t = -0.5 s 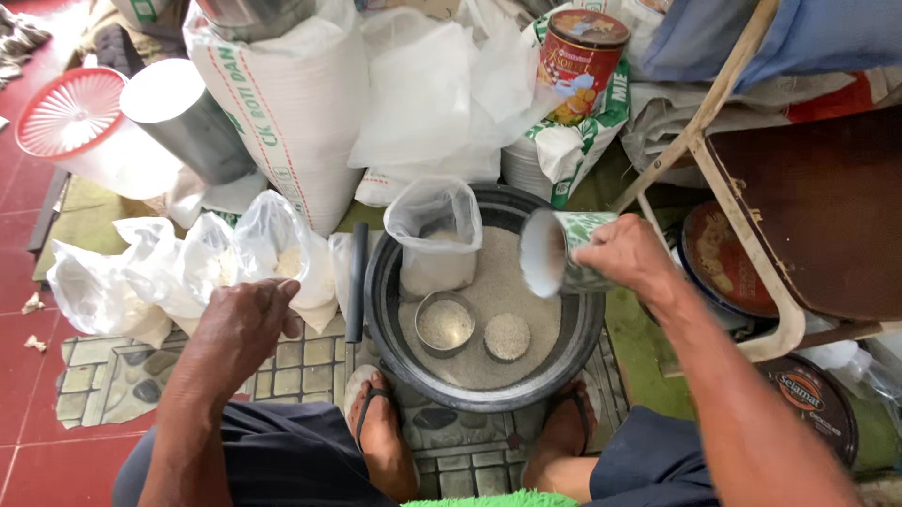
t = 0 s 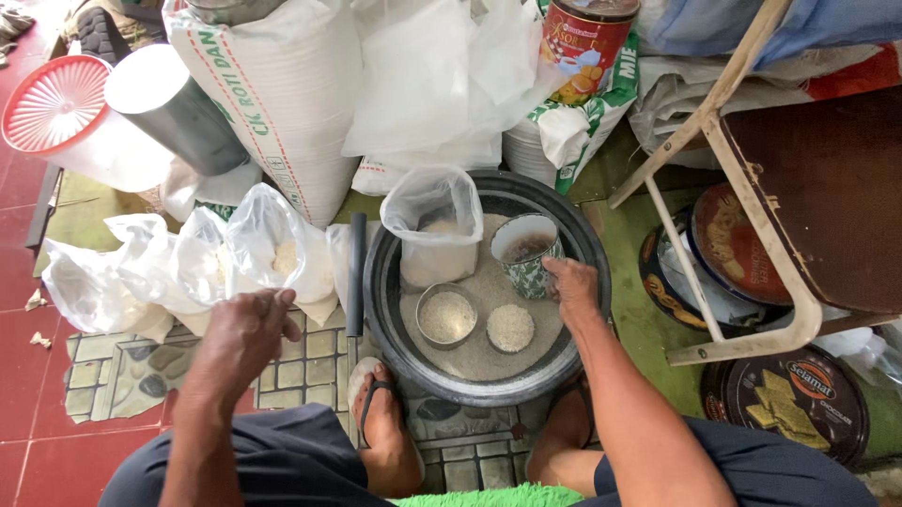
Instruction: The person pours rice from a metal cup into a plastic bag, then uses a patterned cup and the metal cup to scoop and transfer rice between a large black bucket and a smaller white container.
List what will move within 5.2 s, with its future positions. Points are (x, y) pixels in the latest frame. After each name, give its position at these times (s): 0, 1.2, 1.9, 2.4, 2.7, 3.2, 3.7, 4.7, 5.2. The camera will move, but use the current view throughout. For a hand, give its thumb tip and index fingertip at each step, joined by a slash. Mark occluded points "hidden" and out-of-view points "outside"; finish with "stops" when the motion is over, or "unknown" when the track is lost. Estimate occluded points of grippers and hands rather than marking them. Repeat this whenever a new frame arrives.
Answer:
gray leveling pipe: (355, 276) (340, 267) (495, 321) (501, 319) (492, 319) (493, 319) (504, 339) (341, 275) (341, 280)
left hand: (291, 296)/(300, 321) (344, 332)/(338, 341) (448, 371)/(449, 367) (460, 358)/(456, 356) (448, 358)/(444, 356) (450, 362)/(446, 359) (457, 368)/(454, 362) (359, 321)/(356, 330) (353, 304)/(360, 317)
right hand: (546, 263)/(554, 269) (562, 279)/(560, 275) (524, 298)/(537, 297) (523, 298)/(547, 297) (524, 298)/(537, 292) (520, 294)/(535, 294) (543, 317)/(556, 316) (511, 327)/(529, 310) (492, 344)/(512, 303)

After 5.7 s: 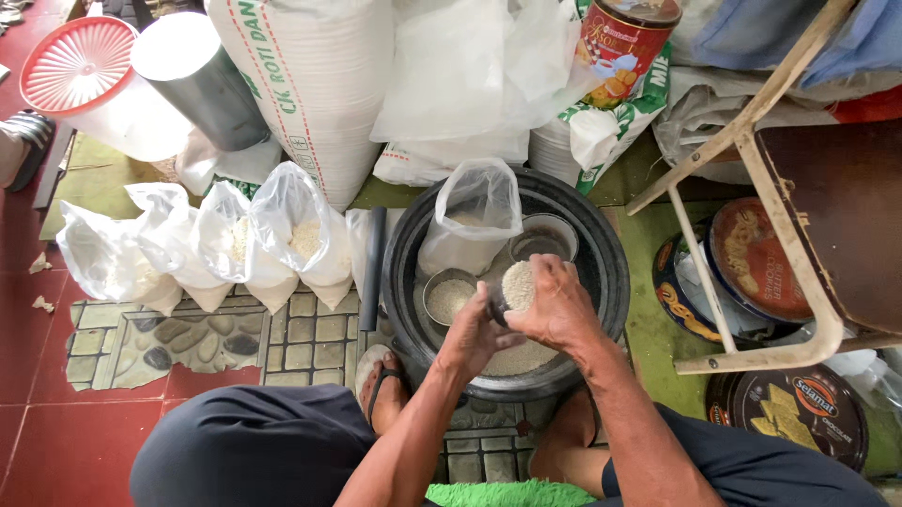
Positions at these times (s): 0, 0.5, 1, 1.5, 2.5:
small metal cup full of rice: (516, 290) (520, 297) (526, 287) (535, 274) (530, 281)
wide metal measuring cup: (450, 297) (450, 297) (450, 297) (458, 306) (480, 317)
left hand: (485, 281)/(502, 286) (486, 275)/(511, 280) (426, 284)/(421, 289) (434, 307)/(430, 303) (462, 337)/(457, 343)
right hand: (505, 321)/(531, 272) (531, 282)/(526, 275) (537, 275)/(548, 273) (543, 263)/(569, 261) (535, 276)/(570, 259)

